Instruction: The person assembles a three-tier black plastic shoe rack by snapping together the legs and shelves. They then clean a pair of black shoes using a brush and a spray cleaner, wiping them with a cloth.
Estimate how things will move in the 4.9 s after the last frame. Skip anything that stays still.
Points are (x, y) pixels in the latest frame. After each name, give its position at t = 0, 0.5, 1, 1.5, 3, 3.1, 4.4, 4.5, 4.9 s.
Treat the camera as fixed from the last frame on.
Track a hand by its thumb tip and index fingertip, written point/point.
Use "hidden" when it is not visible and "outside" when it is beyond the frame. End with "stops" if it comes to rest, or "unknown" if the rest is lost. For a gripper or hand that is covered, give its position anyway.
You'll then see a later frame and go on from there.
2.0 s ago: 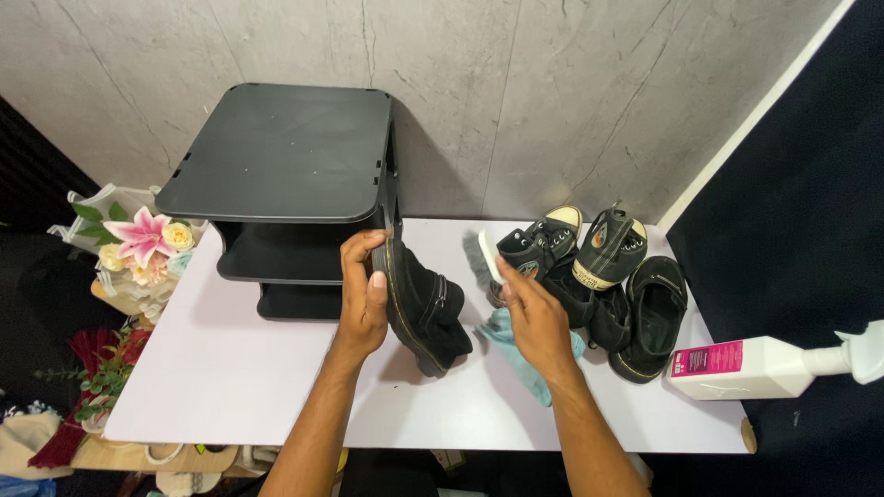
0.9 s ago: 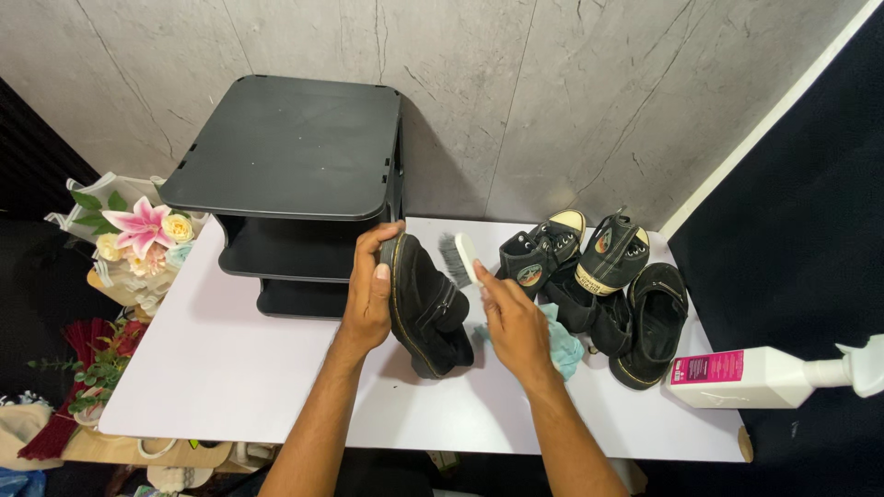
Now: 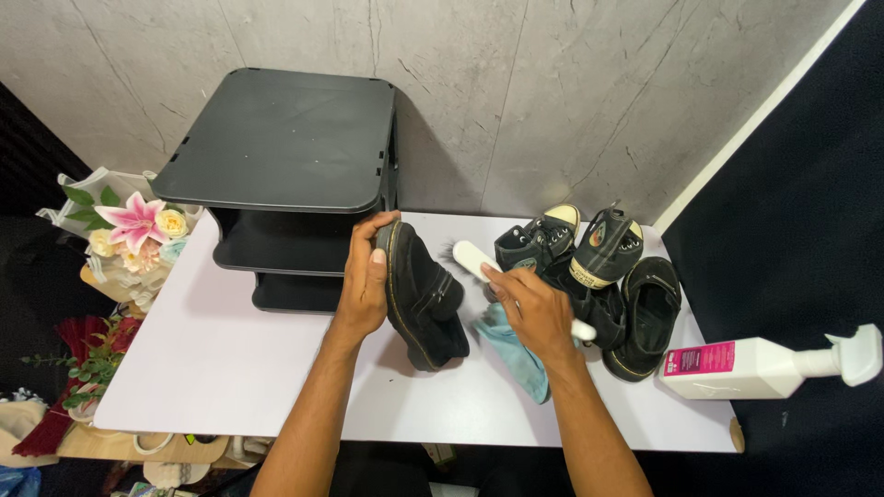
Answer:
black suede loafer: (421, 295) (425, 294) (441, 302) (428, 301) (388, 279) (394, 282) (478, 293) (475, 296) (475, 265)
white shoe brush with grey bristles: (492, 276) (503, 276) (514, 272) (473, 313) (529, 294) (527, 289) (538, 295) (528, 297) (523, 272)
left hand: (377, 251)/(393, 220) (378, 248)/(391, 218) (403, 256)/(412, 222) (420, 259)/(388, 224) (317, 289)/(273, 283) (317, 284)/(278, 277) (458, 269)/(461, 278) (453, 267)/(456, 281) (489, 298)/(480, 263)
right hand: (495, 291)/(485, 275) (502, 284)/(499, 267) (512, 281)/(510, 259) (488, 327)/(481, 302) (521, 295)/(516, 288) (523, 289)/(511, 290) (475, 333)/(501, 278) (469, 335)/(495, 281) (471, 311)/(502, 251)

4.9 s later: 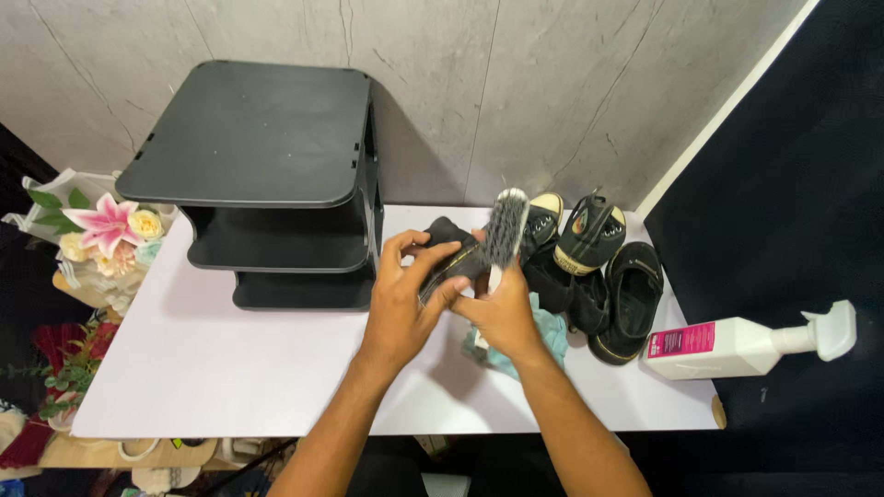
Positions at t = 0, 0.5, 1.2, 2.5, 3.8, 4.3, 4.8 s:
black suede loafer: (450, 253) (422, 252) (396, 253) (423, 309) (405, 304) stops
white shoe brush with grey bristles: (499, 258) (494, 246) (445, 264) (482, 283) (466, 272) stops
white spray bottle with pink label: (733, 347) (733, 347) (733, 347) (733, 347) (580, 351) (506, 366) (482, 349)
left hand: (464, 284)/(453, 250) (411, 263)/(404, 230) (373, 261)/(364, 233) (439, 364)/(395, 327) (403, 341)/(351, 303) (390, 338)/(362, 314) (391, 339)/(358, 313)
right hand: (449, 299)/(477, 238) (492, 265)/(505, 221) (460, 293)/(456, 252) (506, 312)/(514, 289) (620, 284)/(619, 269) (510, 286)/(499, 284) (494, 274)/(485, 269)

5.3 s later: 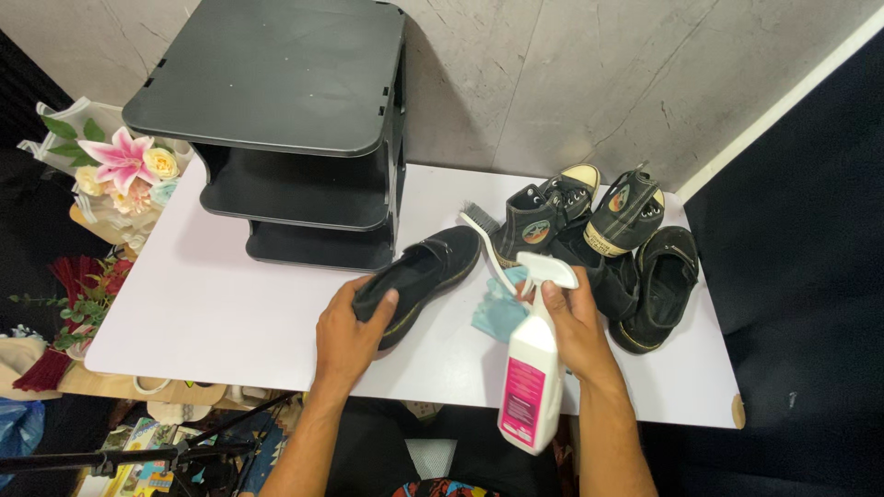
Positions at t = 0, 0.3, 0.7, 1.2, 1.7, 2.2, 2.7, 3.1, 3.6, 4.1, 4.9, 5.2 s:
white shoe brush with grey bristles: (488, 247) (488, 247) (488, 247) (488, 247) (488, 247) (488, 247) (494, 259) (502, 243) (579, 199) (574, 209) stops
white spray bottle with pink label: (533, 362) (524, 388) (514, 381) (674, 324) (729, 325) (747, 335) (745, 315) stops
light blue cloth: (499, 309) (499, 309) (499, 309) (499, 309) (499, 309) (499, 309) (499, 309) (499, 309) (499, 309) (509, 299) (458, 221) (461, 296)
left hand: (392, 293)/(375, 282) (376, 264)/(372, 276) (378, 265)/(374, 276) (368, 271)/(365, 276) (367, 285)/(364, 283) (389, 297)/(373, 283) (435, 311)/(408, 254) (428, 309)/(409, 260) (427, 306)/(404, 259) (427, 310)/(400, 264) (428, 296)/(406, 269) (428, 297)/(407, 269)
right hand: (545, 283)/(532, 276) (530, 302)/(511, 291) (521, 312)/(502, 297) (720, 294)/(750, 268) (792, 297)/(831, 284) (758, 323)/(796, 322) (514, 299)/(513, 280) (539, 274)/(534, 264) (610, 249)/(610, 240) (510, 322)/(516, 293) (479, 234)/(468, 209) (474, 293)/(466, 269)

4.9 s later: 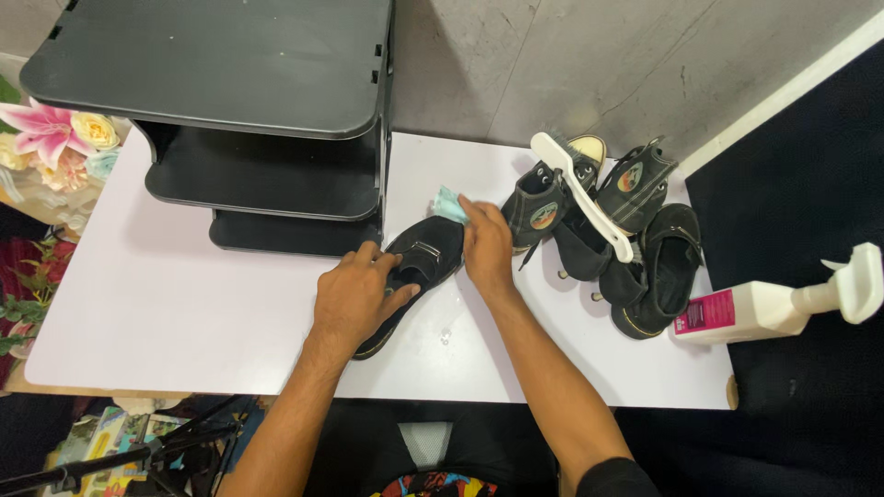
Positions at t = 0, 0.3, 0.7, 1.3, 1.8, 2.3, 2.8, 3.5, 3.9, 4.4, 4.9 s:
light blue cloth: (449, 207) (452, 290) (421, 214) (480, 238) (444, 226) (468, 226) (444, 219) (402, 242) (468, 227) (396, 223) (466, 216)
right hand: (473, 223)/(461, 196) (468, 289)/(459, 263) (441, 221)/(426, 203) (493, 270)/(487, 241) (461, 266)/(447, 244) (480, 251)/(471, 233) (471, 226)/(452, 216) (429, 245)/(422, 244) (474, 243)/(473, 234) (422, 236)/(415, 227) (478, 237)/(468, 228)

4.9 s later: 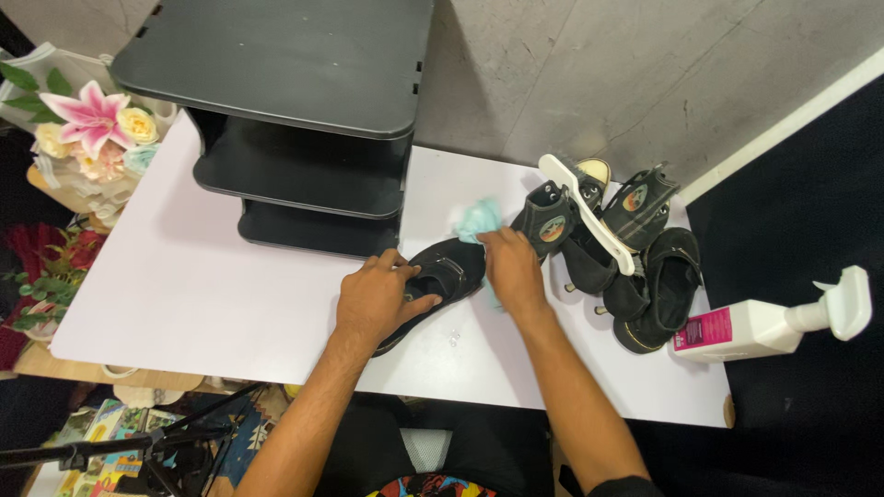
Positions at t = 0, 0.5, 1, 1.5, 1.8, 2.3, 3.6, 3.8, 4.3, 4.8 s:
black suede loafer: (431, 284) (432, 283) (432, 283) (423, 285) (428, 283) (425, 285) (451, 264) (450, 270) (444, 266) (429, 287)
light blue cloth: (479, 224) (493, 273) (480, 284) (469, 266) (479, 264) (474, 257) (464, 303) (489, 260) (463, 306) (461, 239)
left hand: (436, 305)/(414, 274) (437, 303)/(413, 272) (437, 305)/(413, 274) (437, 302)/(413, 273) (439, 303)/(415, 273) (441, 314)/(412, 273) (444, 245)/(464, 213) (448, 240)/(462, 214) (436, 241)/(456, 211) (429, 242)/(440, 223)
right hand: (490, 245)/(481, 235) (495, 266)/(496, 254) (476, 305)/(471, 286) (463, 304)/(470, 267) (484, 291)/(479, 266) (477, 290)/(486, 262) (491, 347)/(473, 326) (510, 293)/(503, 262) (493, 323)/(479, 304) (479, 272)/(467, 239)

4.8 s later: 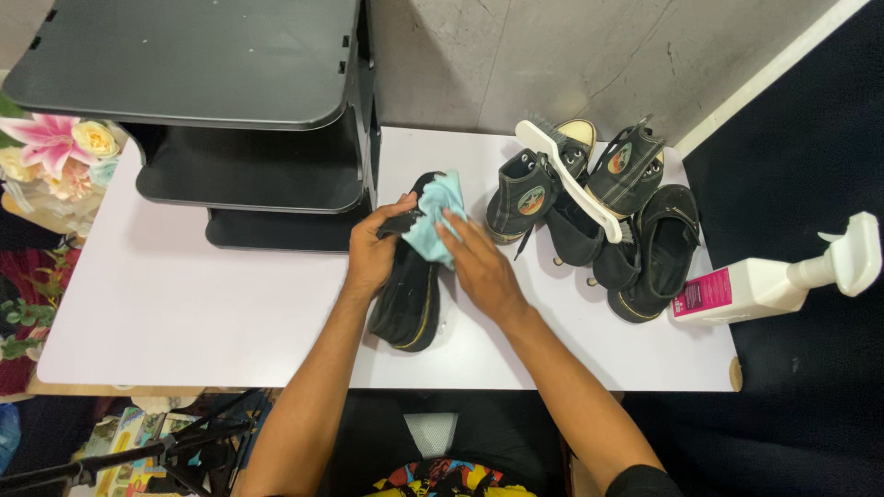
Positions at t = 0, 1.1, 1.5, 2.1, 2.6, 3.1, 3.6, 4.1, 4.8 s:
black suede loafer: (412, 273) (423, 271) (427, 270) (440, 249) (457, 235) (435, 233) (428, 233) (443, 229) (437, 227)
white spray bottle with pink label: (756, 287) (756, 287) (756, 287) (756, 287) (756, 287) (756, 287) (756, 287) (761, 291) (518, 391)
light blue cloth: (435, 221) (447, 237) (478, 254) (480, 325) (521, 261) (528, 284) (574, 314) (566, 299) (566, 299)
left hand: (406, 226)/(414, 206) (418, 236)/(433, 212) (422, 239)/(439, 214) (420, 228)/(430, 199) (451, 233)/(451, 208) (473, 280)/(467, 276) (454, 280)/(444, 276) (462, 279)/(458, 273) (470, 265)/(468, 259)
right hand: (459, 253)/(440, 221) (459, 282)/(448, 247) (504, 287)/(488, 255) (472, 354)/(488, 306) (467, 286)/(502, 247) (521, 300)/(538, 285) (557, 291)/(580, 275) (807, 251)/outside (544, 289)/(533, 280)

